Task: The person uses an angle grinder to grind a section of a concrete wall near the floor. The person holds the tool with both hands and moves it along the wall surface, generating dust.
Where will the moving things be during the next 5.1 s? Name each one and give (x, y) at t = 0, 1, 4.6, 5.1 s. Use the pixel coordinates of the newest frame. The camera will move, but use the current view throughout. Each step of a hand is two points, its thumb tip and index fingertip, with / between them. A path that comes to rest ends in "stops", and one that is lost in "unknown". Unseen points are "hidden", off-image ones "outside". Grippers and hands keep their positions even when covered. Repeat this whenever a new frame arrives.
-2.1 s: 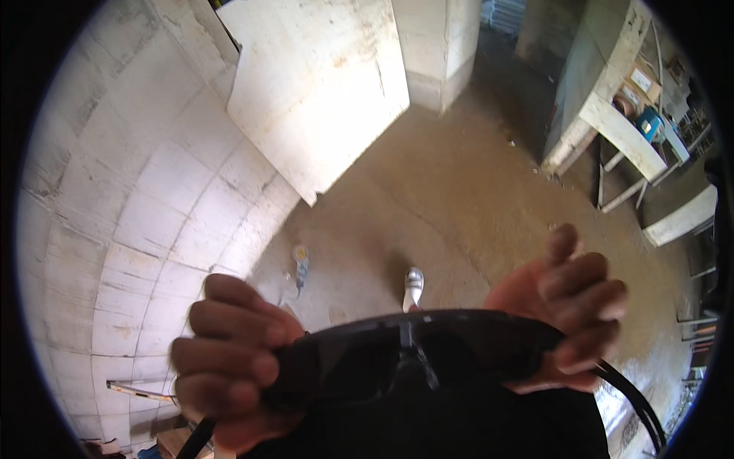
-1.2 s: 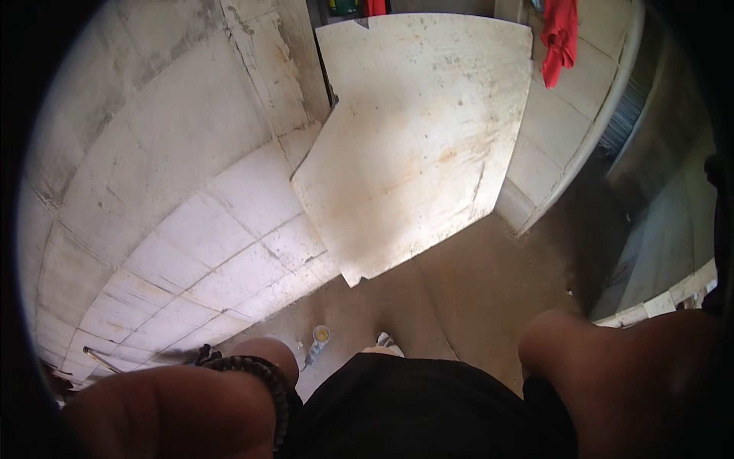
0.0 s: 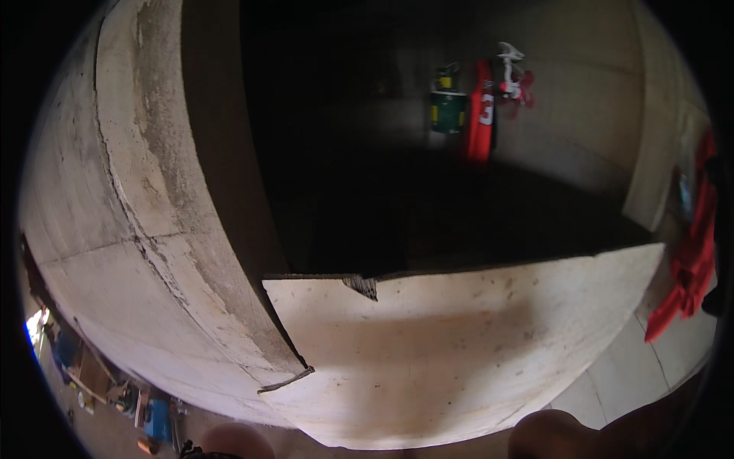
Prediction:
left hand: (186, 397)/(185, 385) (216, 349)/(209, 336) (406, 286)/(390, 242) (307, 323)/(279, 280)
right hand: (620, 448)/(652, 385) (611, 325)/(620, 279) (649, 291)/(650, 279) unknown

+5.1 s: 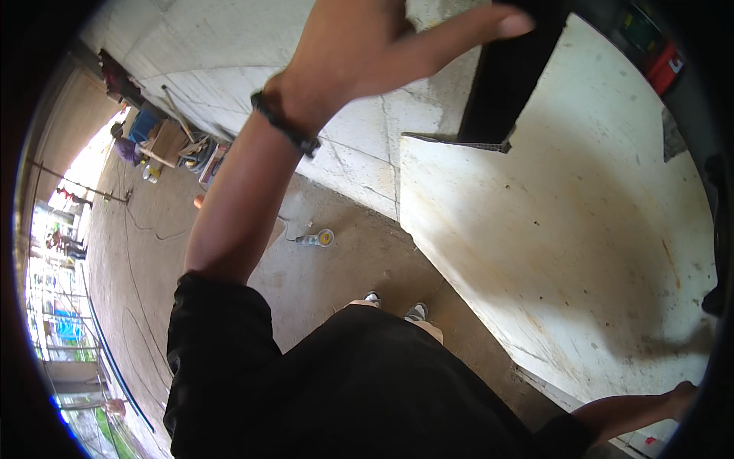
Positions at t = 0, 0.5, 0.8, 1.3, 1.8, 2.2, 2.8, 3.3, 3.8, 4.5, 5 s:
angle grinder with yellow-centered disc: (317, 239) (317, 239) (317, 239) (317, 239) (317, 239) (317, 239) (321, 239) (356, 236) (362, 226) (383, 254) (386, 244)
left hand: (520, 40)/outside (252, 200)/(239, 176) (317, 339)/(328, 310) (253, 318)/(256, 312) (276, 294)/(276, 275) (299, 259)/(298, 250) (314, 252)/(315, 241) (333, 240)/(342, 227) (334, 230)/(341, 220) (354, 251)/(365, 248) (364, 266)/(375, 256)

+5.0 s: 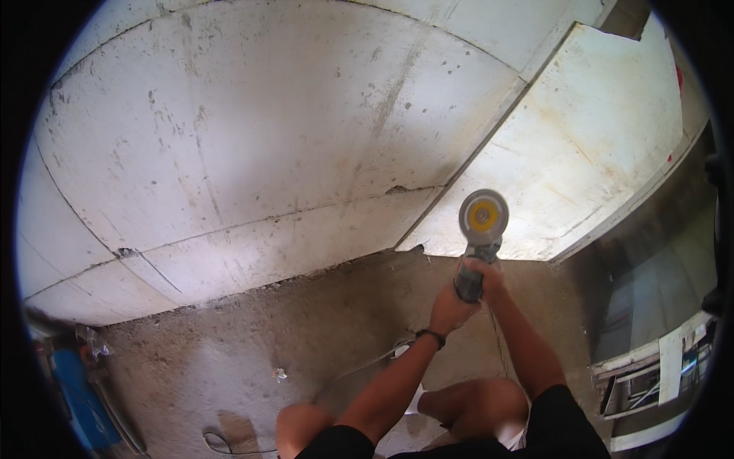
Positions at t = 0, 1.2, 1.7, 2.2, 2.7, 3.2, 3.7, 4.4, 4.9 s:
angle grinder with yellow-centered disc: (478, 248) (436, 237) (432, 241) (434, 237) (432, 236) stops
left hand: (481, 304)/(465, 285) (454, 282)/(434, 262) (452, 282)/(424, 256) (449, 280)/(434, 262) (448, 281)/(435, 262) (449, 278)/(432, 259) stops
right hand: (467, 260)/(467, 253) (428, 251)/(433, 239) (424, 255)/(431, 242) (425, 251)/(431, 238) (423, 250)/(432, 238) (423, 249)/(430, 239) stops

